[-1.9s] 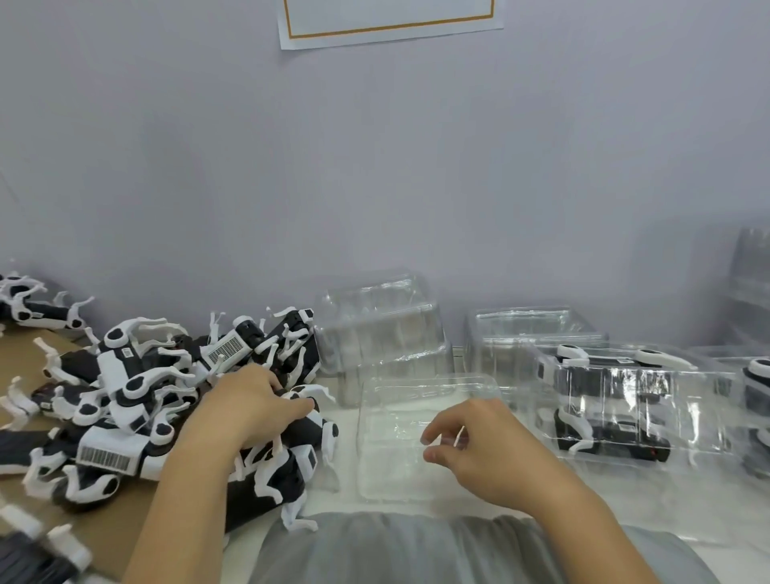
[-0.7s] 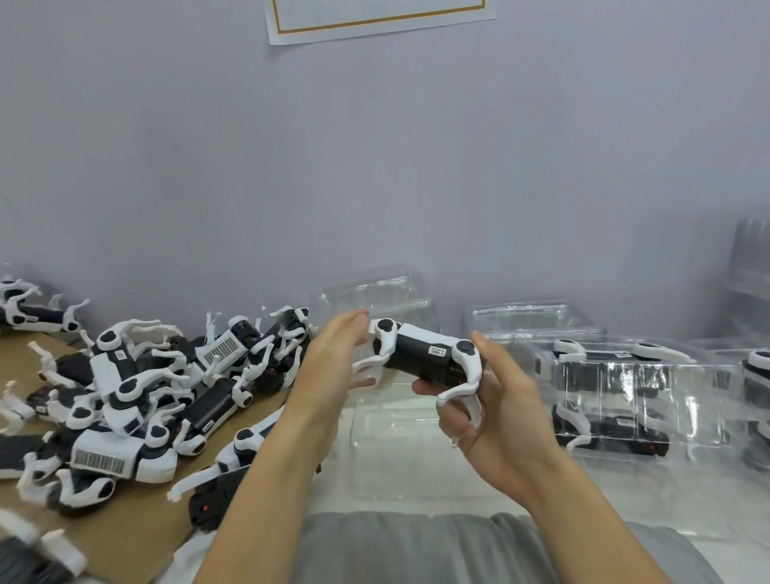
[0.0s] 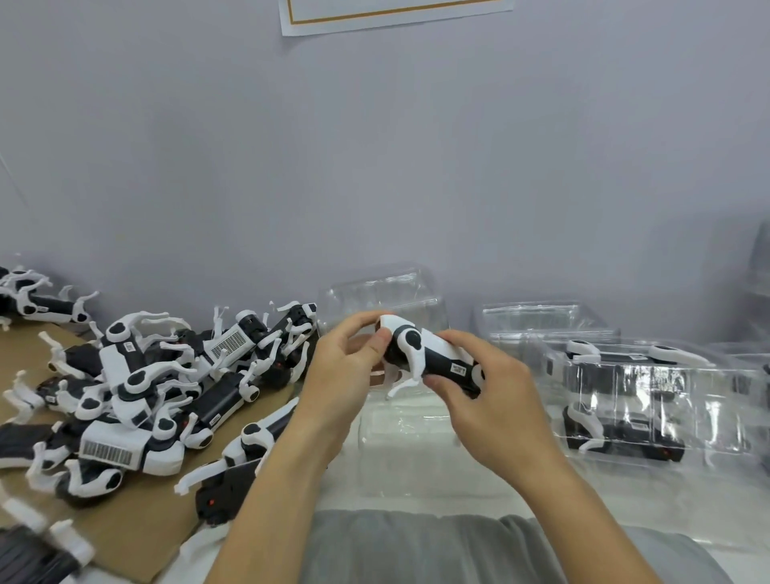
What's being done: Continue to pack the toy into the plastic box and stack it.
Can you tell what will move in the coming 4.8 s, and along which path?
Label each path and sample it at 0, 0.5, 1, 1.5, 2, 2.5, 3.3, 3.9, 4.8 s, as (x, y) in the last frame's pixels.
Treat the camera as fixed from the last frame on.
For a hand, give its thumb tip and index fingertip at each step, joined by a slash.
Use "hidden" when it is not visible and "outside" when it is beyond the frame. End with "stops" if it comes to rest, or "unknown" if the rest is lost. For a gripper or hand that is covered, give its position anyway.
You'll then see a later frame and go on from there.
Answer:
black and white toy robot dog: (431, 358) (431, 352) (427, 391) (424, 410) (429, 423) (427, 425) (424, 435) (408, 444) (431, 434)
clear plastic tray: (421, 443) (421, 443) (412, 446) (419, 461) (419, 493) (421, 491) (429, 483) (420, 487) (433, 479)
left hand: (382, 326)/(402, 321) (375, 353)/(397, 375) (366, 390)/(382, 359) (368, 395)/(387, 374) (381, 401)/(398, 389) (380, 399)/(391, 384) (376, 426)/(382, 391) (377, 429)/(382, 395) (375, 422)/(400, 409)
right hand: (423, 376)/(424, 346) (440, 365)/(432, 336) (443, 399)/(436, 395) (441, 420)/(429, 407) (439, 434)/(420, 408) (434, 433)/(423, 404) (429, 439)/(424, 400) (394, 423)/(391, 437) (471, 418)/(450, 401)

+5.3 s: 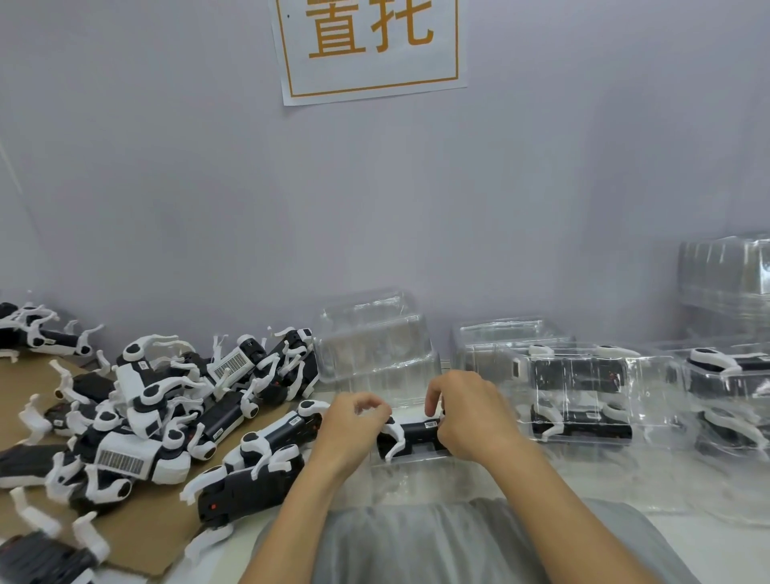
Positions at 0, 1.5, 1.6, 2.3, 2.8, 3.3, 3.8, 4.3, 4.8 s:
black and white toy robot dog: (415, 436) (397, 361) (402, 342) (503, 224) hidden hidden hidden (722, 321) (722, 321)
clear plastic tray: (416, 452) (399, 377) (405, 360) (513, 240) hidden hidden hidden (715, 330) (715, 330)
left hand: (389, 407)/(398, 416) (413, 401)/(388, 355) (412, 378)/(385, 340) (526, 271)/(477, 227) unknown
right hand: (451, 425)/(427, 410) (428, 309)/(408, 299) (435, 295)/(417, 278) (405, 378)/(391, 378) unknown

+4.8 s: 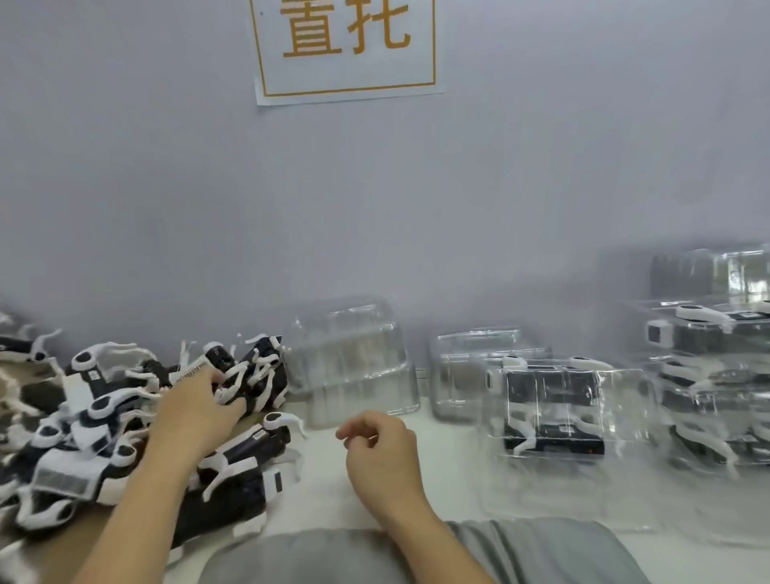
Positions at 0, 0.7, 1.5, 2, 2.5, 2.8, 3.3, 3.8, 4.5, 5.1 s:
clear plastic tray: hidden (347, 354) (363, 349) (335, 323) (321, 364) (362, 380) (361, 381) (351, 369) (249, 341) (201, 326)
nested clear plastic trays: (346, 347) (348, 342) (368, 339) (334, 313) (317, 346) (363, 370) (360, 367) (351, 353) (371, 332) (316, 305)
left hand: (244, 400)/(223, 380) (316, 367)/(325, 359) (350, 345)/(344, 332) (334, 335)/(338, 351) (307, 356)/(318, 355) (327, 361)/(347, 349) (338, 358)/(350, 353) (311, 355)/(325, 347) (222, 354)/(244, 344) (162, 376)/(155, 391)
right hand: (362, 444)/(331, 443) (359, 446)/(331, 434) (389, 362)/(384, 373) (357, 346)/(332, 347) (369, 360)/(351, 369) (387, 353)/(395, 339) (379, 356)/(385, 348) (375, 344)/(376, 338) (413, 331)/(415, 323) (373, 308)/(352, 301)

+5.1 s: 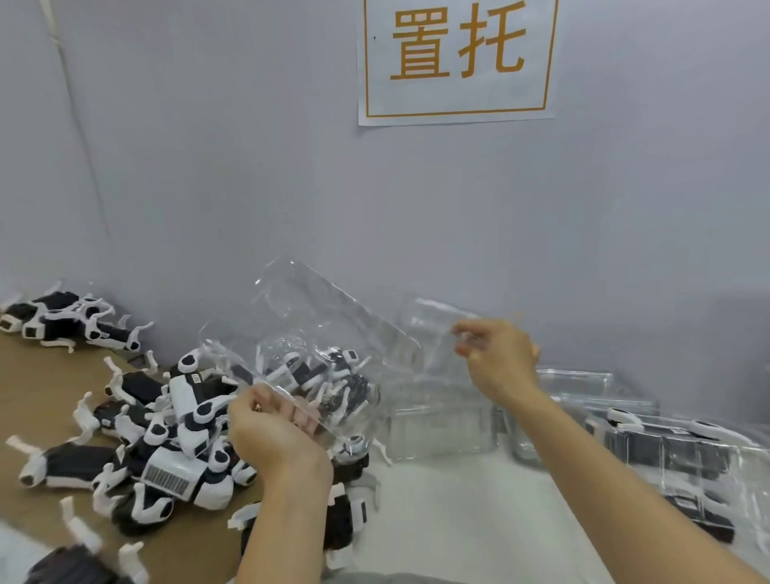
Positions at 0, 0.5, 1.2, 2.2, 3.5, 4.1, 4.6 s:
black and white toy robot dog: (340, 464) (340, 464) (340, 464) (338, 462) (448, 414) (480, 398) (489, 411)
clear plastic tray: (313, 349) (342, 356) (452, 396) (478, 521) stops
nested clear plastic trays: (436, 343) (450, 395) stops
left hand: (271, 393)/(269, 411) (297, 395)/(299, 404) (321, 370)/(328, 361) (337, 466)/(332, 458) (385, 392)/(425, 355) (455, 433)/(498, 413) (444, 359)/(455, 353)
right hand: (466, 340)/(447, 331) (465, 339)/(454, 328) (473, 425)/(477, 385) (484, 491)/(449, 491) (420, 423)/(426, 362) (473, 418)/(451, 398) (451, 416)/(453, 387)

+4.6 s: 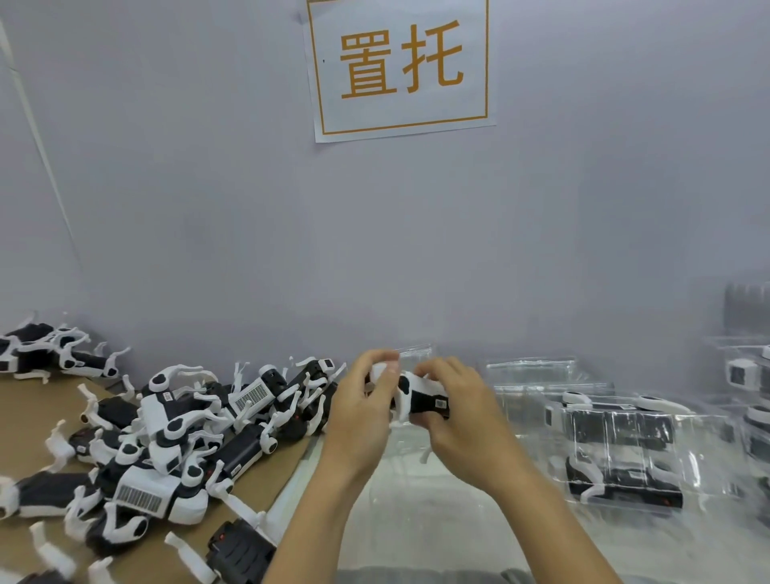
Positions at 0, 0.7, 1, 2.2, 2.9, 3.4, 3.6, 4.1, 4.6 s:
black and white toy robot dog: (413, 394) (441, 393) (432, 411) (398, 474) (396, 478) (384, 481) (382, 481) (401, 470) (399, 466)
clear plastic tray: (423, 503) (423, 503) (423, 503) (409, 495) (405, 494) (399, 498) (397, 499) (403, 487) (402, 487)
left hand: (396, 355)/(407, 349) (404, 461)/(401, 424) (381, 472)/(380, 425) (372, 455)/(372, 441) (365, 466)/(370, 443) (363, 465)/(369, 442) (359, 467)/(367, 442) (339, 451)/(342, 422) (445, 449)/(443, 481)
right hand: (412, 411)/(411, 382) (438, 401)/(423, 379) (448, 431)/(421, 387) (395, 462)/(391, 471) (402, 459)/(378, 445) (376, 465)/(380, 490) (379, 466)/(387, 492) (452, 419)/(438, 403) (450, 428)/(441, 427)

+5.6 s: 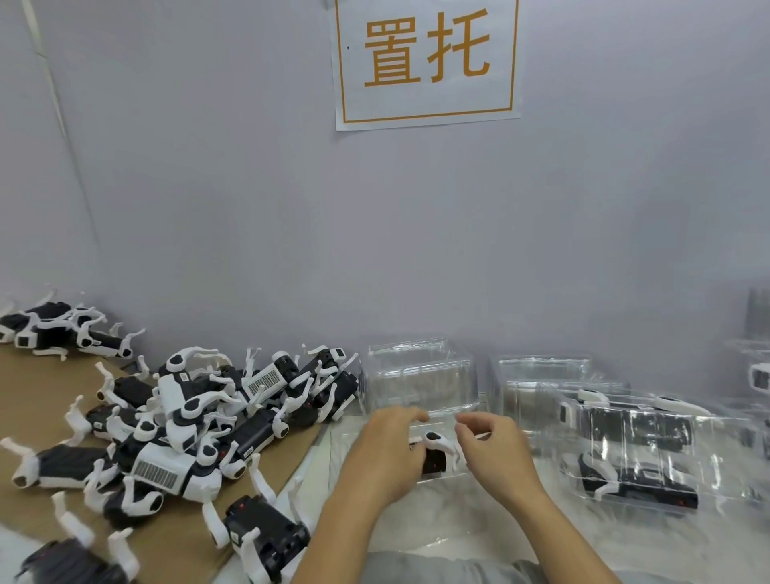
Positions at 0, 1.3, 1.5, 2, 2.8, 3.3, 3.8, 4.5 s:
black and white toy robot dog: (419, 458) (414, 455) (411, 454) (410, 455) (396, 463) (396, 463) (415, 456) (423, 456)
left hand: (422, 435)/(430, 409) (440, 498)/(417, 435) (450, 490)/(421, 434) (389, 412)/(380, 400) (373, 430)/(371, 427) (374, 429)/(370, 421) (385, 428)/(366, 417) (458, 494)/(437, 435)
right hand: (459, 423)/(452, 415) (461, 419)/(449, 416) (438, 426)/(448, 402) (435, 434)/(450, 399) (382, 458)/(373, 452) (376, 465)/(376, 461) (455, 433)/(449, 443) (449, 428)/(436, 433)

